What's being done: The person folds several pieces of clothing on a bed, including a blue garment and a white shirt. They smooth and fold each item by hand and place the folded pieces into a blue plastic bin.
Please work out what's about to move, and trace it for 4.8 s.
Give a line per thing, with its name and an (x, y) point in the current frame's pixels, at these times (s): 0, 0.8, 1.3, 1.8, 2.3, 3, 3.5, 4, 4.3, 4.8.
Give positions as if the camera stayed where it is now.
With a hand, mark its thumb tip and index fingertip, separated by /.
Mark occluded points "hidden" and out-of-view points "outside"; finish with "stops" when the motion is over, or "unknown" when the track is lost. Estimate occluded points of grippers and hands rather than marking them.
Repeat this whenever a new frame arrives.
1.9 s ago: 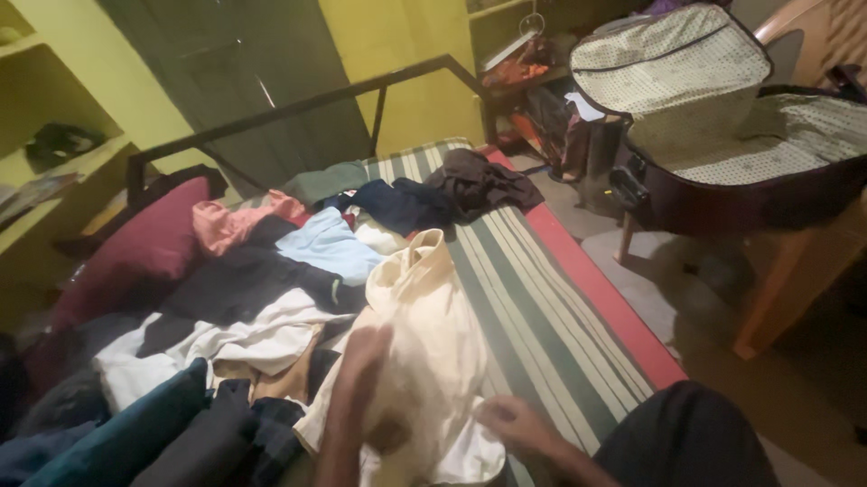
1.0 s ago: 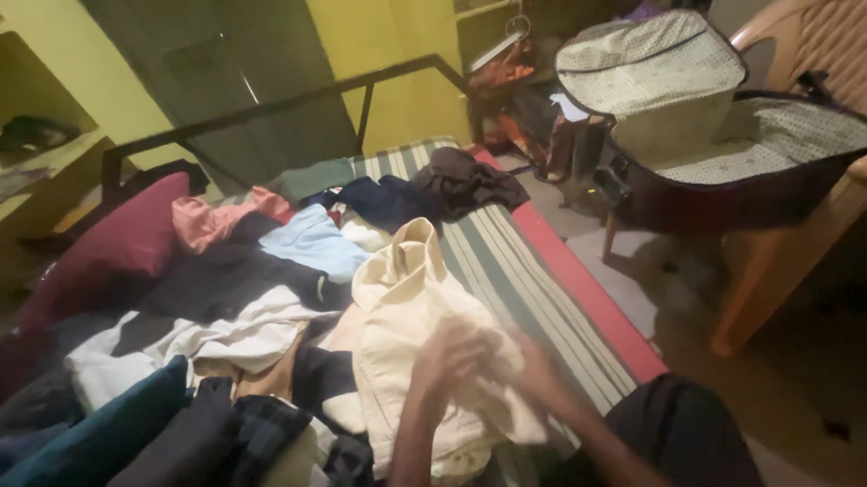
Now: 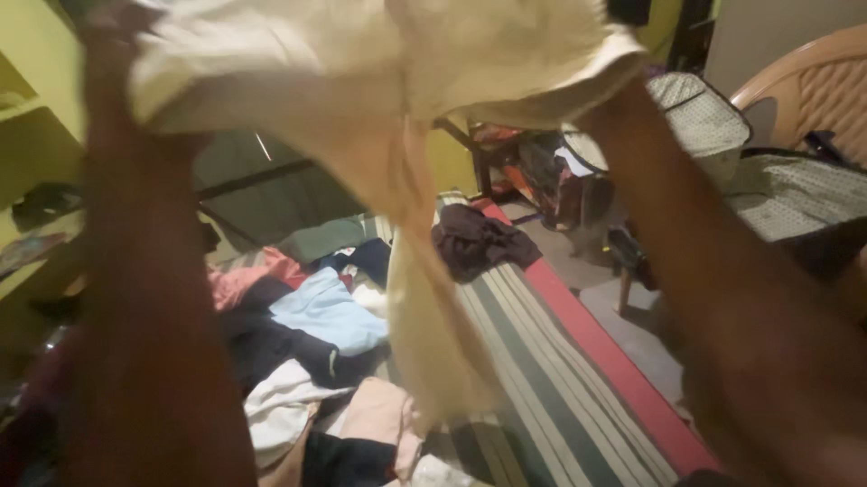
cream trousers: (400, 129) (496, 421) (493, 438) (507, 396) (519, 377) (510, 410) (518, 414) (557, 399) (524, 396) (473, 354)
left hand: (302, 254)/(321, 244) (402, 477)/(407, 466) outside/(415, 482) (476, 385)/(461, 374) (482, 335)/(481, 349) (401, 393)/(389, 396) (443, 425)/(453, 413) (503, 396)/(482, 383) (447, 344)/(457, 347) (386, 222)/(354, 213)
right hand: (554, 273)/(570, 252) (591, 413)/(589, 406) (573, 439)/(589, 418) (536, 373)/(549, 357) (578, 365)/(589, 334) (627, 369)/(634, 355) (553, 345)/(552, 333) (634, 328)/(643, 313) (601, 347)/(612, 325) (550, 349)/(547, 324)

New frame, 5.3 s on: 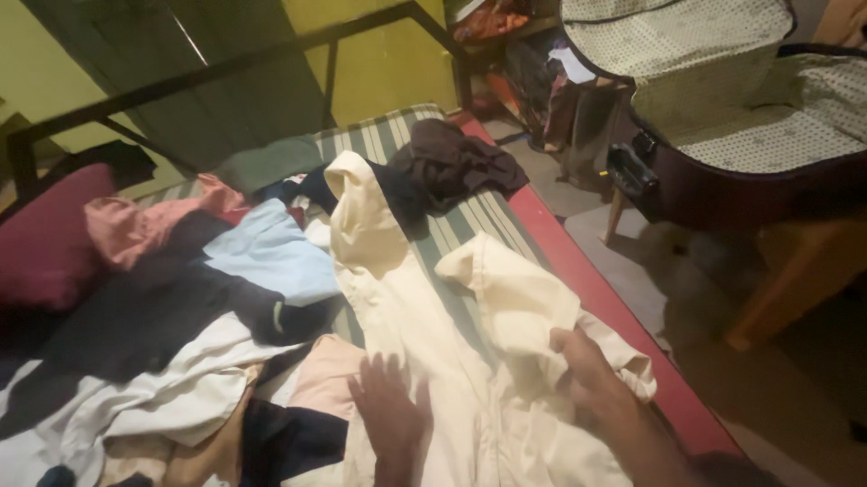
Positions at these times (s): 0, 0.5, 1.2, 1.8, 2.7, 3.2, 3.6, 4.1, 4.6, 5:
cream trousers: (467, 354) (472, 296) (471, 340) (476, 363) (457, 399) (465, 403) (462, 384) (468, 415) (447, 322) (436, 278)
left hand: (421, 375)/(390, 356) (425, 380)/(396, 358) (432, 391)/(405, 368) (458, 437)/(436, 410) outside/(434, 485) outside/(440, 482) outside/(472, 477) outside (435, 334)/(431, 339) (392, 195)/(401, 218)
right hand: (548, 338)/(539, 314) (468, 129)/(471, 110) (558, 386)/(572, 350) (583, 356)/(585, 344) (568, 388)/(593, 353) (585, 389)/(591, 369) (571, 434)/(589, 372) (614, 475)/(579, 400) (489, 350)/(489, 311) (436, 226)/(451, 206)

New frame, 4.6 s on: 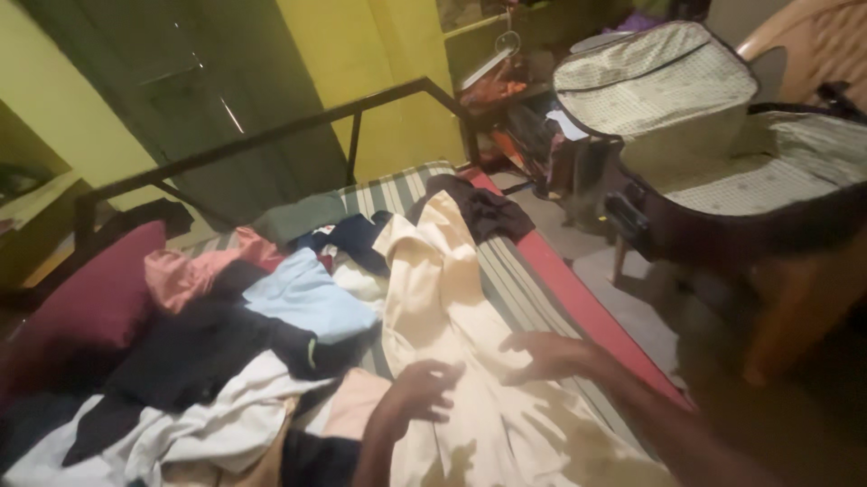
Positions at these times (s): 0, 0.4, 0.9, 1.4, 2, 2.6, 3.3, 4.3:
cream trousers: (467, 358) (454, 321) (432, 305) (436, 314) (440, 298) (457, 332) (522, 446) (449, 433)
left hand: (457, 369)/(454, 376) (411, 246)/(419, 267) (365, 210)/(364, 205) (372, 252)/(372, 259) (405, 242)/(364, 232) (471, 409)/(437, 385) outside/(430, 484) (429, 486)/outside
right hand: (507, 384)/(505, 349) (452, 273)/(465, 255) (471, 233)/(470, 238) (450, 247)/(441, 256) (449, 234)/(461, 211) (525, 400)/(532, 361) (610, 473)/(609, 420) outside

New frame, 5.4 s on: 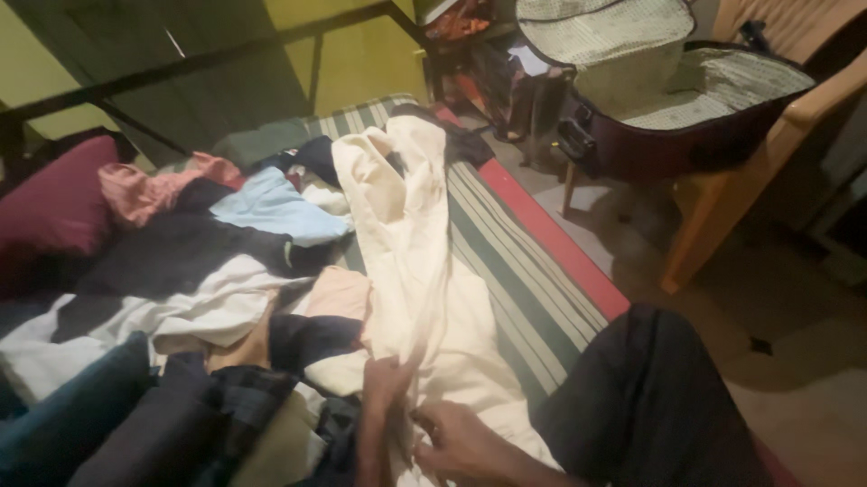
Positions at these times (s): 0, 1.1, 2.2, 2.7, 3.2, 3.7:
cream trousers: (427, 304) (425, 302) (414, 233) (407, 213) (409, 210) (415, 199)
left hand: (421, 348)/(405, 371) (399, 358)/(396, 366) (405, 237)/(380, 221) (368, 181)/(354, 196) (365, 163)/(367, 175) (365, 170)/(344, 165)
right hand: (419, 443)/(415, 432) (392, 332)/(402, 317) (425, 200)/(444, 199) (432, 168)/(449, 183) (427, 146)/(423, 157) (372, 115)/(387, 102)

